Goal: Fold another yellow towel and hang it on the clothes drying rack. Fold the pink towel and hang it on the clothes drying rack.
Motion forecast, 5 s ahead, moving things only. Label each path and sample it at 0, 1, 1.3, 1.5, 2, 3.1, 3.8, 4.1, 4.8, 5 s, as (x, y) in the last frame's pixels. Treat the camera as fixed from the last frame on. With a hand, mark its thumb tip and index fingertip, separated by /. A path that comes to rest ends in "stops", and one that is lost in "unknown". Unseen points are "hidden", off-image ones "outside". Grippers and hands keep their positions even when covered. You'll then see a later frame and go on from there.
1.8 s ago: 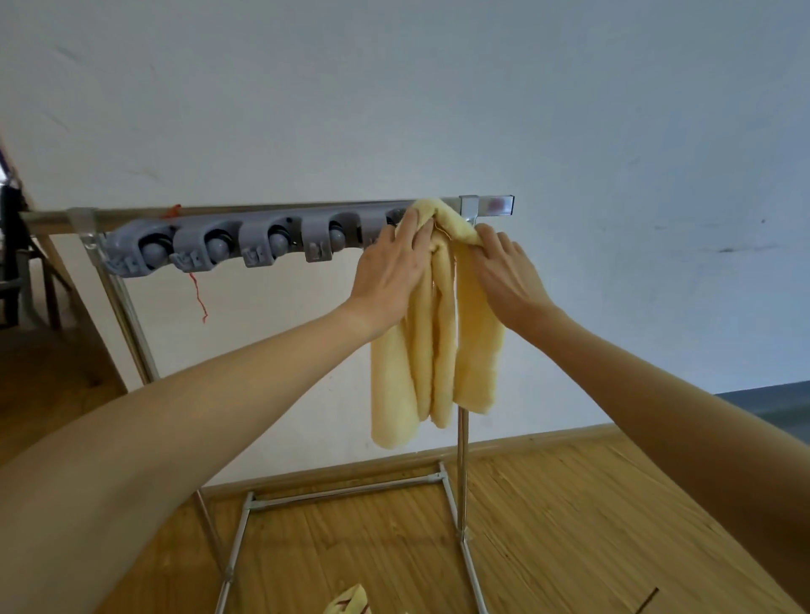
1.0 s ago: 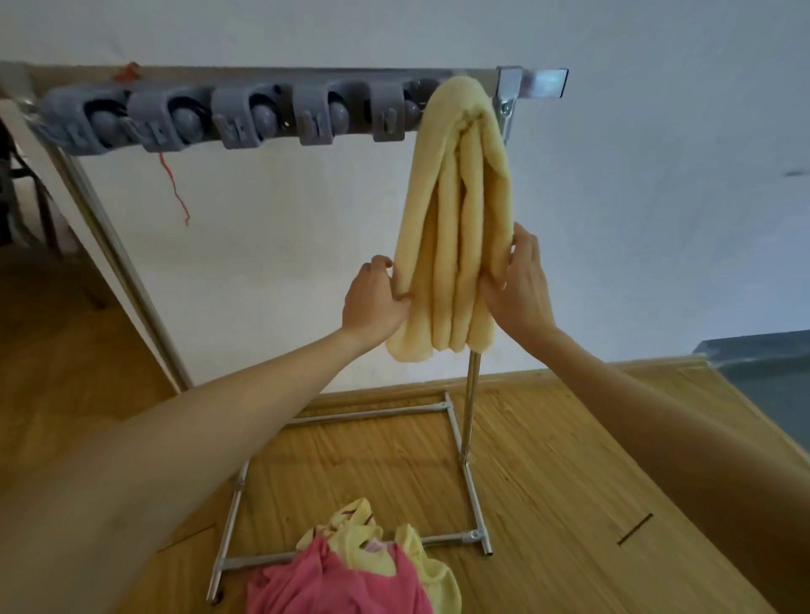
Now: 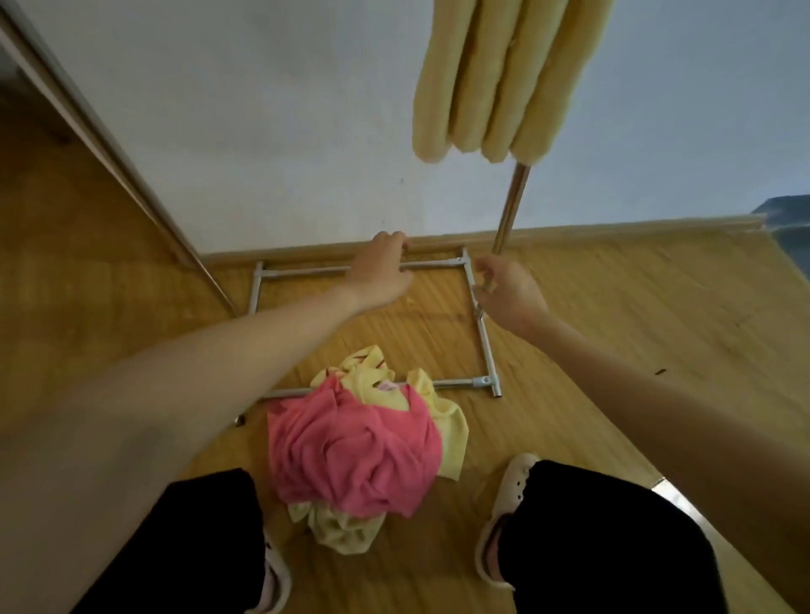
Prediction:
pink towel: (357, 449) (338, 435) (334, 437) (322, 443) outside hidden hidden hidden hidden hidden
left hand: (407, 270)/(407, 246) (325, 433)/(308, 426) (298, 421)/(309, 425) (298, 410)/(305, 413) (320, 438)/(323, 438) outside/(225, 570) (77, 610)/outside outside outside outside
right hand: (479, 283)/(477, 262) (386, 465)/(380, 427) (382, 470)/(379, 433) (374, 480)/(373, 428) (334, 458)/(351, 428) (243, 477)/(152, 482) (260, 391)/(182, 351) (282, 554)/(290, 429) outside/(211, 587) outside

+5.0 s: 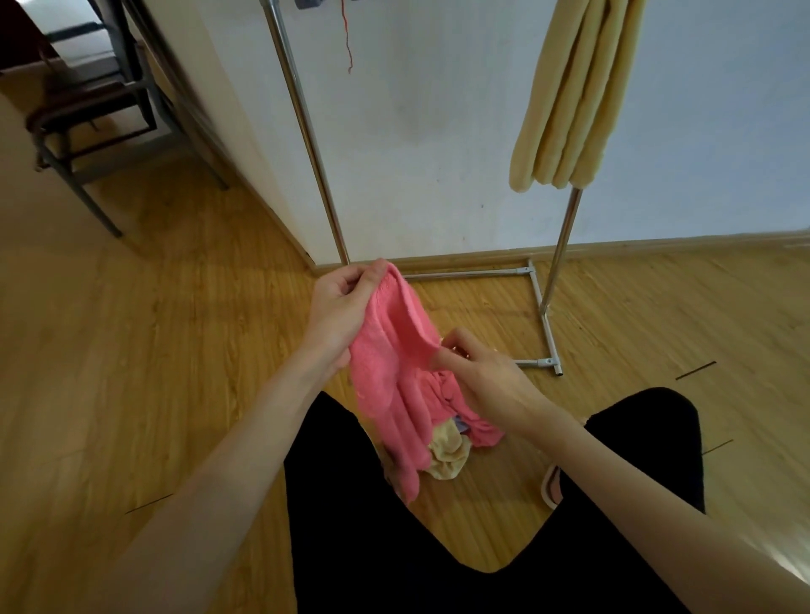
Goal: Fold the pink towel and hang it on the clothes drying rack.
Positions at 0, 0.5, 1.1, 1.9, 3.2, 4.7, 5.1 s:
pink towel: (392, 367) (395, 374) (427, 381) (459, 318) (482, 359) (474, 326) (476, 312)
left hand: (383, 258)/(393, 269) (402, 261)/(410, 276) (386, 308)/(386, 302) (377, 200)/(394, 206) (455, 300)/(456, 298) (465, 300)/(433, 202) (471, 347)/(464, 333)
right hand: (450, 365)/(429, 362) (408, 387)/(416, 380) (471, 321)/(487, 325) (542, 192)/(541, 188) (527, 233)/(513, 218) (501, 212)/(490, 191) (518, 181)/(517, 160)

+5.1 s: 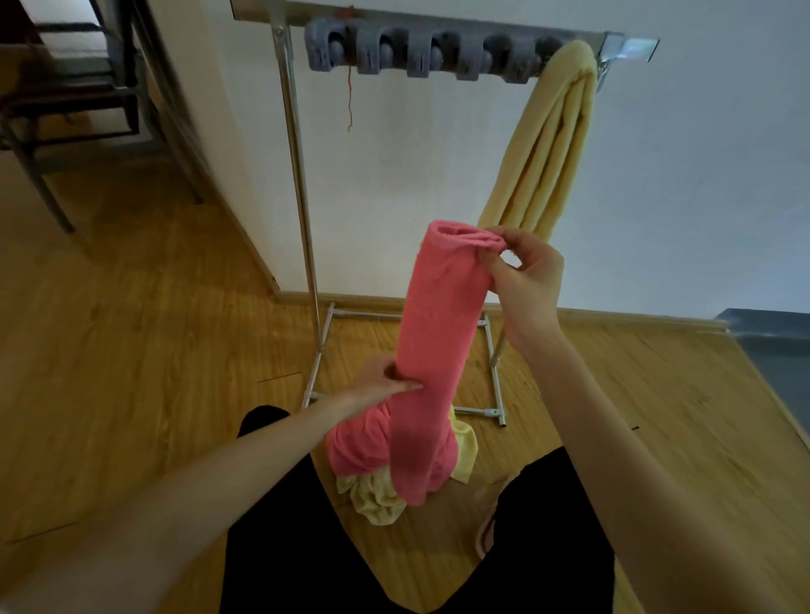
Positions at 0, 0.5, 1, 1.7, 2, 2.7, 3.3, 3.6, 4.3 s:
pink towel: (433, 354) (437, 391) (419, 393) (457, 356) (470, 283) (535, 31) (538, 71) (526, 80) (506, 149)
left hand: (425, 387)/(419, 373) (432, 373)/(410, 381) (455, 360)/(457, 367) (425, 340)/(428, 332) (420, 268)/(437, 281) (484, 47)/(515, 2) (500, 60)/(539, 9) (482, 104)/(530, 54) (485, 203)/(471, 193)
right hand: (480, 248)/(480, 231) (522, 375)/(529, 355) (478, 379)/(450, 348) (517, 337)/(524, 344) (534, 263)/(539, 241) (554, 74)/(544, 64) (535, 123)/(540, 69) (520, 148)/(528, 86) (511, 180)/(523, 182)

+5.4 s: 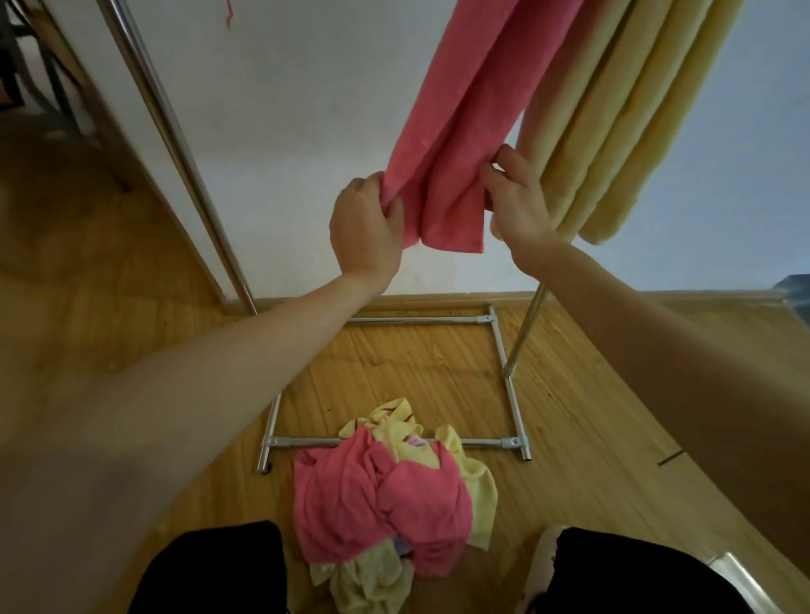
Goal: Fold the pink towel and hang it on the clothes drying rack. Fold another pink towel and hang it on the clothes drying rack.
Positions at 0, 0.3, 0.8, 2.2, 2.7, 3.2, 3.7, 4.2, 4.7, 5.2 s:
pink towel: (468, 127) (434, 127) (468, 165) hidden hidden hidden hidden hidden hidden hidden
pink towel: (383, 500) (383, 500) (383, 500) (412, 491) (414, 529) outside outside hidden hidden hidden
left hand: (386, 195)/(394, 198) (372, 201)/(373, 202) (393, 203)/(392, 206) (406, 503)/(401, 474) (424, 521)/(426, 514) (313, 469)/(325, 471) (268, 432)/(287, 448) outside/(388, 515) (282, 544)/(292, 583) (144, 515)/(206, 525)
right hand: (482, 167)/(475, 173) (480, 210)/(471, 194) (469, 223)/(463, 224) (453, 499)/(439, 456) (437, 530)/(422, 517) (432, 609)/(450, 599) outside (417, 453)/(360, 445) (537, 461)/(473, 406) (464, 602)/(442, 572)

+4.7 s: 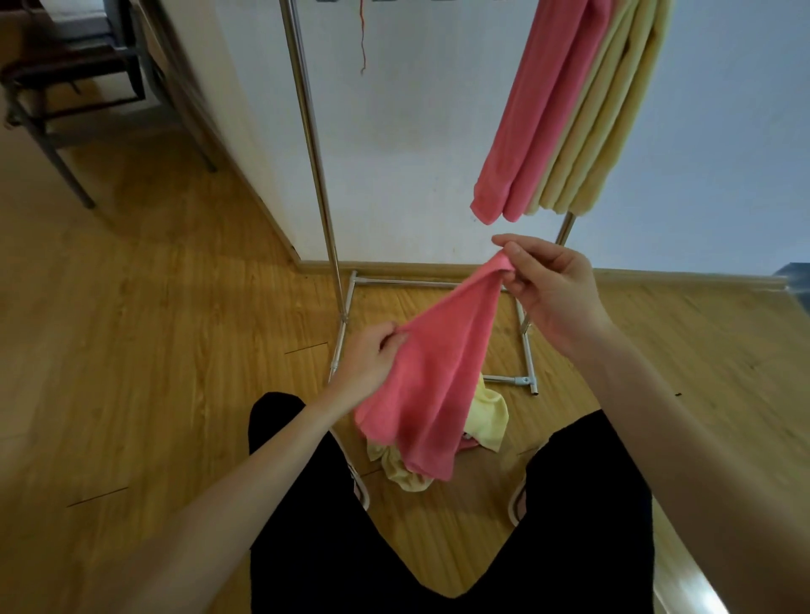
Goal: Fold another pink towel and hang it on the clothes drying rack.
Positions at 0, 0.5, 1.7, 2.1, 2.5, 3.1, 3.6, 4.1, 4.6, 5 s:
pink towel: (437, 367) (429, 379) (418, 392) (436, 400) (475, 367) (511, 383) (499, 432) (495, 419) (494, 396) (497, 395)
left hand: (405, 332)/(408, 350) (369, 294)/(387, 305) (355, 294)/(372, 302) (366, 343)/(368, 343) (405, 236)/(401, 250) (450, 313)/(497, 269) (437, 376)/(490, 362) (489, 340)/(476, 343) (498, 290)/(475, 285) (498, 270)/(475, 273)
right hand: (510, 251)/(494, 243) (484, 356)/(475, 345) (434, 361)/(438, 364) (471, 347)/(474, 349) (547, 275)/(548, 269) (539, 255)/(530, 240) (510, 276)/(500, 257) (513, 275)/(514, 259) (500, 280)/(495, 268) (505, 289)/(497, 263)

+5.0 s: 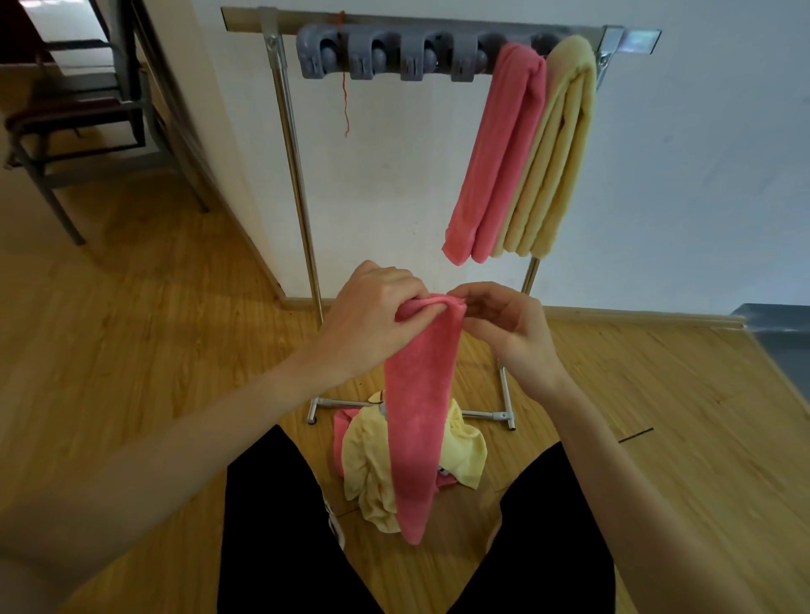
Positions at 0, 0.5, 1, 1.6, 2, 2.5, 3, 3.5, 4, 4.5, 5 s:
pink towel: (420, 399) (428, 375) (434, 352) (418, 400) (408, 409) (420, 404) (452, 337) (503, 145) outside (539, 38) (525, 92)
left hand: (448, 304)/(430, 307) (438, 308)/(410, 240) (425, 391)/(417, 386) (429, 358)/(426, 364) (442, 370)/(444, 378) (434, 379)/(408, 385) (403, 317)/(426, 319) (440, 148)/(477, 131) (494, 27)/outside (480, 67)/(524, 16) (474, 142)/(487, 83)
right hand: (456, 320)/(449, 298) (455, 277)/(454, 262) (467, 256)/(471, 244) (505, 406)/(517, 393) (459, 397)/(445, 378) (454, 394)/(447, 392) (514, 340)/(521, 317) (577, 155)/(536, 148) (569, 37)/(573, 12) (540, 98)/(551, 45) (534, 167)/(525, 112)

